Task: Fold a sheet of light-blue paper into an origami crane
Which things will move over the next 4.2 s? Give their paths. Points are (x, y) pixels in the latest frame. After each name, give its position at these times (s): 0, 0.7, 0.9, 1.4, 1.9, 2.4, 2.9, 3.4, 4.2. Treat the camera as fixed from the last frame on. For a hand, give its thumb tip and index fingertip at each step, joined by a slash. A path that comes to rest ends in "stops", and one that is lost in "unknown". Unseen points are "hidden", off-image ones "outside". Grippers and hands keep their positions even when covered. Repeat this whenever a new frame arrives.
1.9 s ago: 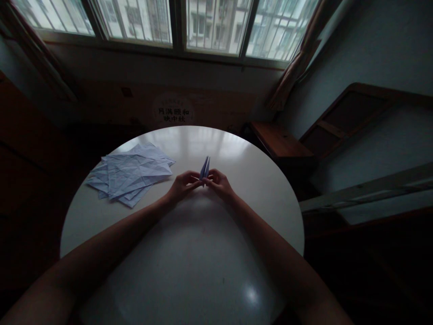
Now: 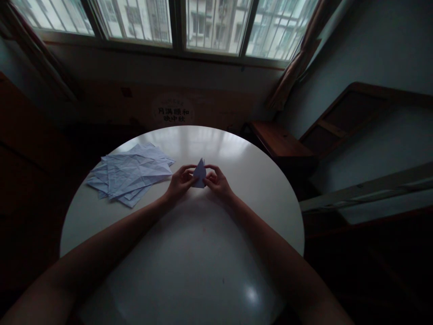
left hand: (199, 178)/(197, 168) (200, 181)/(197, 165) (200, 181)/(196, 165) (201, 184)/(197, 178) (196, 178)/(197, 183) (202, 185)/(201, 174) (202, 182)/(201, 174) (202, 184)/(195, 162) (203, 183)/(197, 164)
right hand: (202, 181)/(204, 168) (203, 179)/(205, 174) (201, 183)/(205, 176) (203, 181)/(206, 177) (204, 184)/(203, 182) (203, 180)/(208, 175) (202, 182)/(211, 171) (201, 182)/(207, 164) (200, 182)/(201, 174)

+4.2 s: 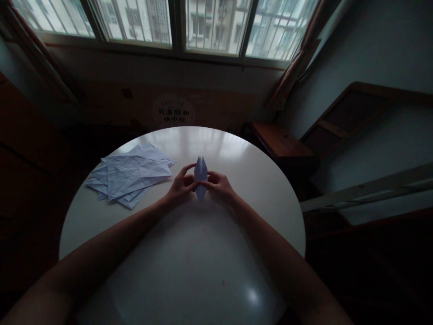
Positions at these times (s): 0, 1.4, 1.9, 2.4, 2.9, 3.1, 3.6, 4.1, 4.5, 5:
left hand: (203, 183)/(197, 165) (202, 180)/(200, 185) (203, 182)/(197, 189) (203, 182)/(196, 190) (201, 182)/(194, 192) (202, 184)/(195, 193) (204, 185)/(197, 194) (202, 184)/(199, 187) (201, 182)/(198, 185) (200, 182)/(199, 182)
right hand: (200, 183)/(201, 175) (201, 180)/(210, 187) (201, 181)/(208, 188) (201, 181)/(208, 188) (202, 182)/(208, 189) (201, 182)/(207, 189) stops

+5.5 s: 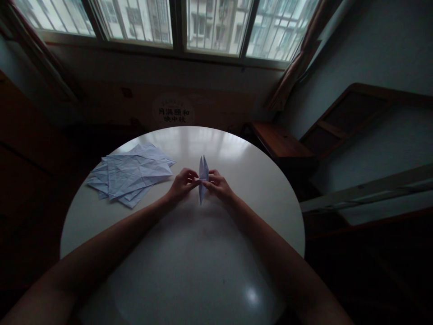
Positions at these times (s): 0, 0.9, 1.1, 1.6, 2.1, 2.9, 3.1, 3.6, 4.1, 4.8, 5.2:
left hand: (202, 182)/(195, 178) (201, 181)/(199, 172) (201, 181)/(195, 163) (200, 180)/(198, 166) (201, 180)/(198, 166) (201, 182)/(199, 172) (200, 181)/(199, 175) (196, 179)/(199, 180) (202, 184)/(202, 175) stops
right hand: (202, 183)/(203, 186) (204, 178)/(209, 168) (204, 179)/(209, 166) (204, 180)/(208, 166) (204, 180)/(207, 165) (203, 182)/(204, 164) (204, 180)/(205, 167) (204, 182)/(203, 181) (206, 180)/(204, 181) (205, 179)/(209, 171) (203, 180)/(205, 171)

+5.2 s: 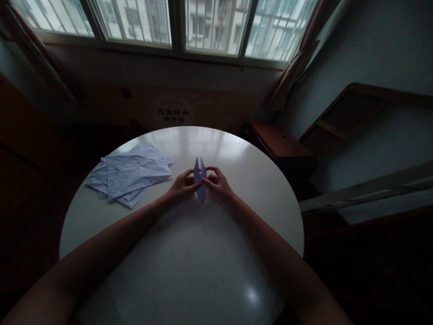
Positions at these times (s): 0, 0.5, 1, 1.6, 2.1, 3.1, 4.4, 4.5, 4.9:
left hand: (203, 184)/(202, 173) (203, 185)/(202, 172) (203, 185)/(201, 171) (202, 185)/(200, 171) (204, 188)/(203, 175) (202, 185)/(195, 188) (200, 181)/(199, 182) stops
right hand: (202, 180)/(204, 171) (201, 182)/(207, 167) (202, 180)/(206, 166) (200, 182)/(206, 186) (199, 185)/(199, 185) (198, 186)/(206, 193) stops

